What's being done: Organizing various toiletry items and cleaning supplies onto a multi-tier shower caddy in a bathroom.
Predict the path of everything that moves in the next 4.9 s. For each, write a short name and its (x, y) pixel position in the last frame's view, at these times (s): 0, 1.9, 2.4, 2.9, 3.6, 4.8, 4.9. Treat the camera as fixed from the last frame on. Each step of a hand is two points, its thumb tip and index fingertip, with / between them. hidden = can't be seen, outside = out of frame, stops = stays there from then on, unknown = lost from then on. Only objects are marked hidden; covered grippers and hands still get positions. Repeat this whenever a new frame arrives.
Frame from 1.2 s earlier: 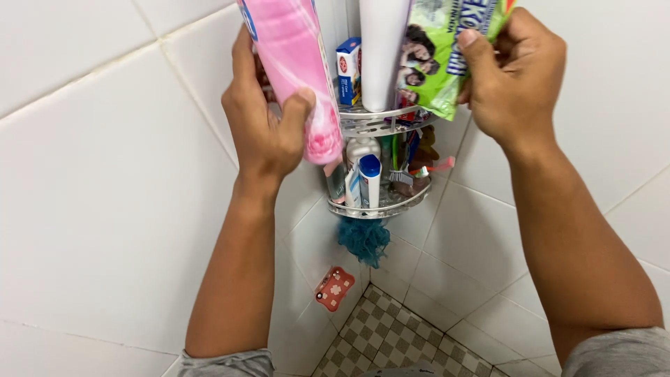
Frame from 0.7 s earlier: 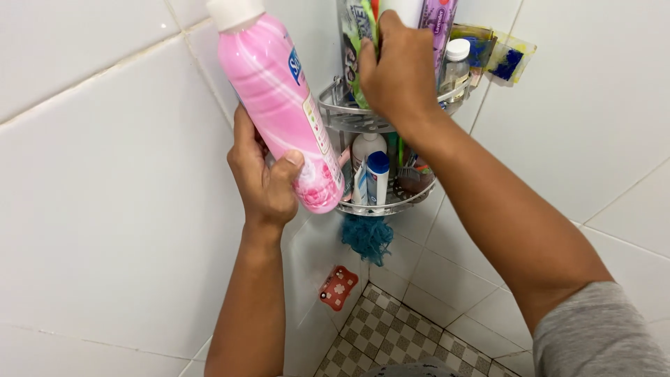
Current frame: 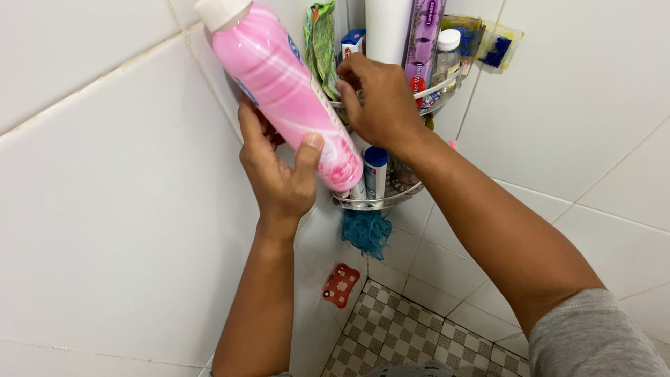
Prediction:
pink SoSoft detergent bottle: (288, 97) hidden hidden (364, 51) (366, 58) hidden hidden
green detergent pouch: (321, 50) (314, 38) (311, 42) (316, 48) (320, 61) stops
left hand: (314, 134)/(268, 89) (314, 64)/(302, 53) (312, 62)/(301, 41) (309, 65)/(299, 47) (308, 64)/(299, 48) (433, 313)/(433, 314) (432, 344)/(432, 345)

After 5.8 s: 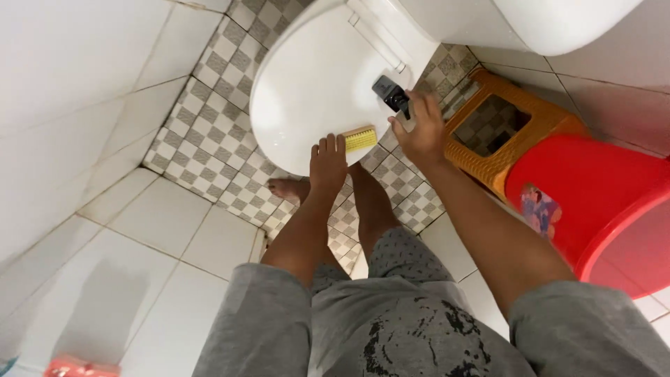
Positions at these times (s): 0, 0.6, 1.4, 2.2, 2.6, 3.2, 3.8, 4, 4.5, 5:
wooden scrub brush with yellow bristles: (358, 139) (323, 169) outside hidden hidden hidden hidden hidden hidden hidden
left hand: (344, 163)/(338, 135) (322, 189)/(306, 173) outside unknown
right hand: (391, 119)/(408, 93) (381, 111)/(394, 87) (146, 286)/(87, 258) unknown

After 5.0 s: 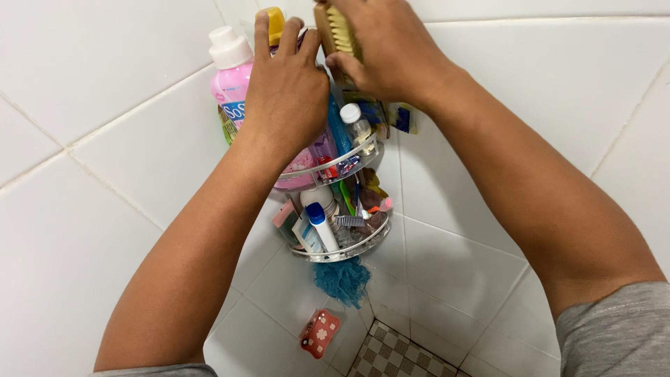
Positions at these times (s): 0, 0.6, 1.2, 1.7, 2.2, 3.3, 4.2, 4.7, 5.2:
wooden scrub brush with yellow bristles: (337, 34) (396, 40) (411, 55) (410, 68) (403, 109) (335, 58) (325, 62) (300, 29) outside
left hand: (315, 83)/(314, 79) (335, 83)/(329, 70) (351, 106)/(349, 109) (344, 82)/(343, 80) (333, 68)/(330, 65) (312, 74)/(311, 71) (315, 194)/(313, 171) (285, 172)/(276, 144) (242, 150)/(209, 115)
right hand: (336, 58)/(330, 6) (381, 52)/(399, 25) (395, 63)/(414, 45) (400, 66)/(414, 44) (394, 104)/(396, 72) (325, 50)/(316, 21) (320, 47)/(312, 28) unknown

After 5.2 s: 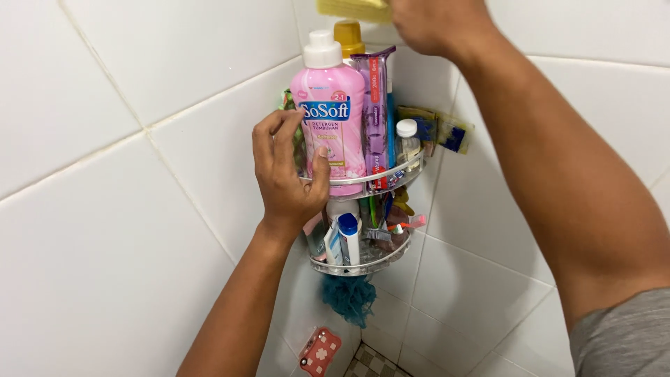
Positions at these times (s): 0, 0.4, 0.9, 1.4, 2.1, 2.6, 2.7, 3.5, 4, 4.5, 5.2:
wooden scrub brush with yellow bristles: (356, 8) (349, 2) outside (347, 2) (355, 4) hidden hidden hidden hidden hidden hidden
left hand: (319, 151)/(302, 111) (305, 146)/(283, 106) (290, 124)/(276, 91) (301, 128)/(285, 96) (301, 128)/(286, 98) (419, 297)/(416, 290) (445, 347)/(446, 344) outside outside outside outside
right hand: outside/(394, 7) outside/(382, 19) (359, 7)/outside outside outside (486, 323)/(484, 322) outside outside outside outside outside

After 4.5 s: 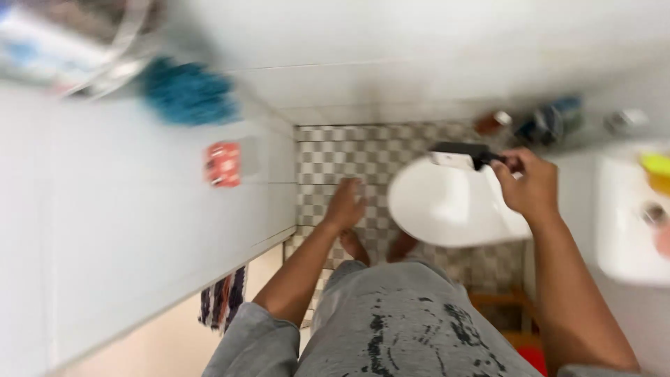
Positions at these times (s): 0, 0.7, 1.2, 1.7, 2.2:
black pump bottle: (464, 156) (93, 265) (68, 155) (3, 12) outside
left hand: (365, 197)/(357, 179) (197, 237)/(186, 211) (140, 151)/(106, 124) outside outside
right hand: (490, 165)/(499, 157) (204, 220)/(199, 204) (199, 138)/(189, 121) (188, 43)/(176, 17) outside

